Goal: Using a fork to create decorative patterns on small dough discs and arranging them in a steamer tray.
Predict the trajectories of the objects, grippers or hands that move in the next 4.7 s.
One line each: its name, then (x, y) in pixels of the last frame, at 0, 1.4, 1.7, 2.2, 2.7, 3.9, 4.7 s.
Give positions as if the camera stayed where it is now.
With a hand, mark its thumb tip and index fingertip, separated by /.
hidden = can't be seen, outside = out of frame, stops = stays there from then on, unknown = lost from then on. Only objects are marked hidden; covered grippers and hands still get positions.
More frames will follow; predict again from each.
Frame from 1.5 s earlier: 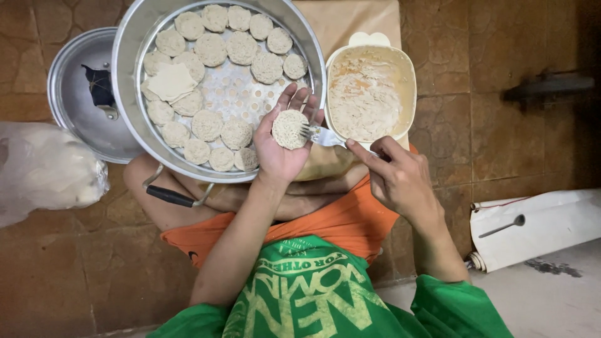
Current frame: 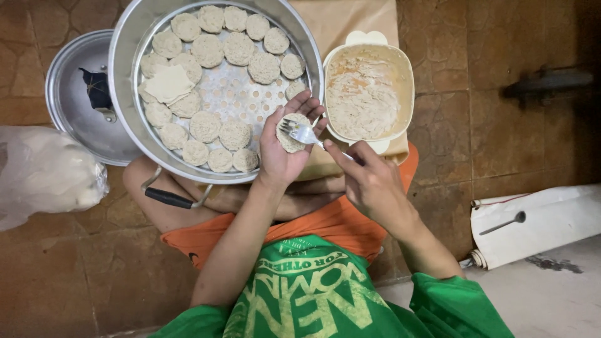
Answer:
metal fork: (314, 140) (325, 146) (335, 149) (332, 145) (340, 136) (343, 145) (339, 144)
right hand: (351, 165)/(327, 150) (369, 164)/(337, 152) (381, 166)/(349, 154) (374, 162)/(344, 151) (385, 156)/(353, 144) (389, 164)/(356, 150) (386, 160)/(352, 149)

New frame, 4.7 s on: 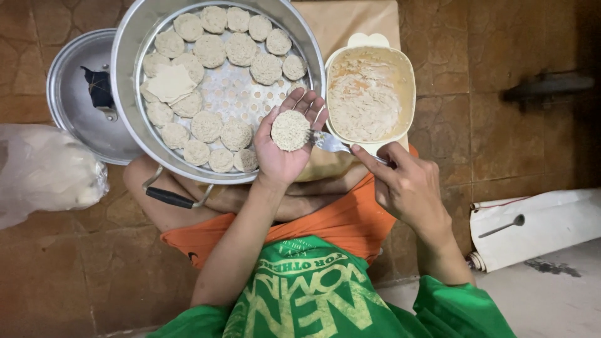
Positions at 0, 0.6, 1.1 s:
metal fork: (340, 146) (345, 145) (353, 139)
right hand: (387, 163)/(354, 151) (388, 163)/(359, 154) (392, 157)/(367, 147)

